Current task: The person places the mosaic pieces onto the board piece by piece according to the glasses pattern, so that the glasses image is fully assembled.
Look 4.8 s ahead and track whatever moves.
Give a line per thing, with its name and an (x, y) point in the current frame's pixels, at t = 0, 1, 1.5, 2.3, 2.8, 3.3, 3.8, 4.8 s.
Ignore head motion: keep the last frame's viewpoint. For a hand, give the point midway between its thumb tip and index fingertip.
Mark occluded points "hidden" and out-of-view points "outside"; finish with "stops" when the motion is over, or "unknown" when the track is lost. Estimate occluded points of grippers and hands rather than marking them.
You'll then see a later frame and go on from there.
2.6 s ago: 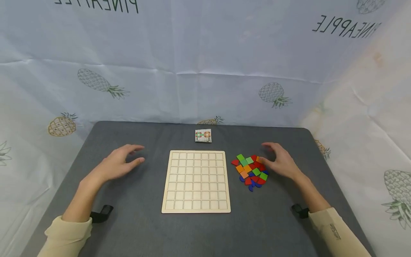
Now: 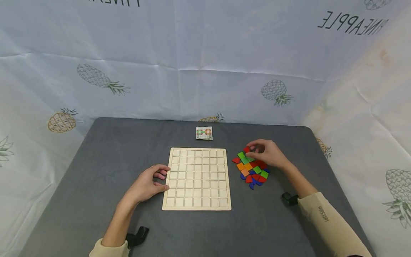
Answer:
red quarter-circle mosaic piece: (247, 150) (224, 158) (221, 160) stops
left hand: (168, 181) (168, 180) (168, 178) (168, 173) stops
right hand: (249, 152) (224, 161) (220, 163) (227, 160) (238, 163) (242, 168) stops

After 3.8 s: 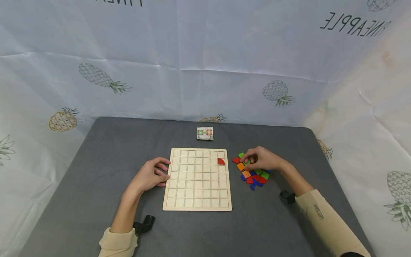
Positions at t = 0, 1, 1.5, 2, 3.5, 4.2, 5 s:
orange square mosaic piece: (241, 166) (239, 166) (230, 161) (217, 160) stops
right hand: (244, 168) (243, 169) (232, 164) (219, 163) (232, 160) (236, 164) (232, 162)

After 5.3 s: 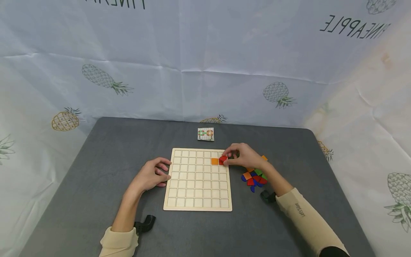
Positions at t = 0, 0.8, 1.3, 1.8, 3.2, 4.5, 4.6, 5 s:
red quarter-circle mosaic piece: (223, 158) (207, 161) stops
right hand: (223, 162) (207, 163) (207, 164) (212, 162) (258, 158) (267, 161) (267, 161) (264, 160)

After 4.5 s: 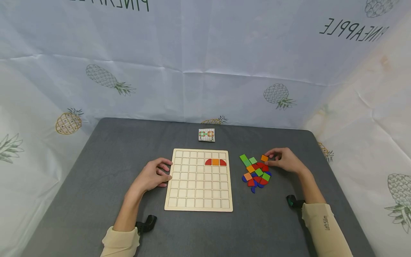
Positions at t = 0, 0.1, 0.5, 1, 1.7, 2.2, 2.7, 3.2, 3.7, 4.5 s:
orange square mosaic piece: (265, 158) (265, 159) (261, 157) (238, 159) (210, 167) stops
right hand: (267, 161) (268, 162) (264, 160) (239, 163) (210, 170) (208, 171) (210, 172) (214, 169) (236, 163) (261, 167)

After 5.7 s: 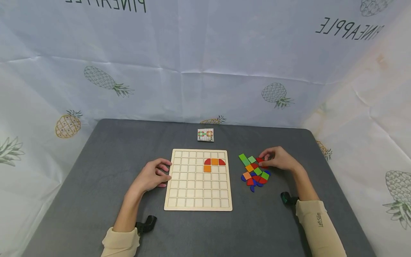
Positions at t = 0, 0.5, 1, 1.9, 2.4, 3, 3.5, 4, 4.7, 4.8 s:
red quarter-circle mosaic piece: (259, 160) (256, 157) (239, 159) (212, 169) (210, 169) (208, 174) stops
right hand: (261, 163) (257, 161) (239, 163) (212, 173) (209, 171) (207, 173) (205, 178) (208, 178) (230, 170) (233, 169)

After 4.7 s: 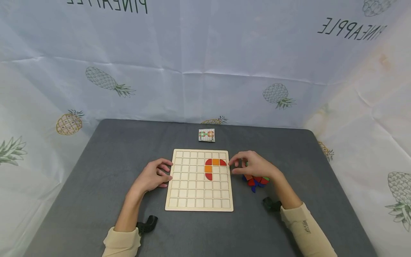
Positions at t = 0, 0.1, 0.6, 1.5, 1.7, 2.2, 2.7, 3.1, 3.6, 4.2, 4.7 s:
orange square mosaic piece: (250, 169) (250, 169) (250, 169) (250, 169) (250, 169) (250, 170) (251, 170) (250, 171) (251, 171) (249, 170) (234, 169)
right hand: (231, 171) (234, 170) (250, 169) (254, 172) (254, 172) (254, 172) (254, 172) (254, 173) (254, 174) (253, 173) (237, 173)

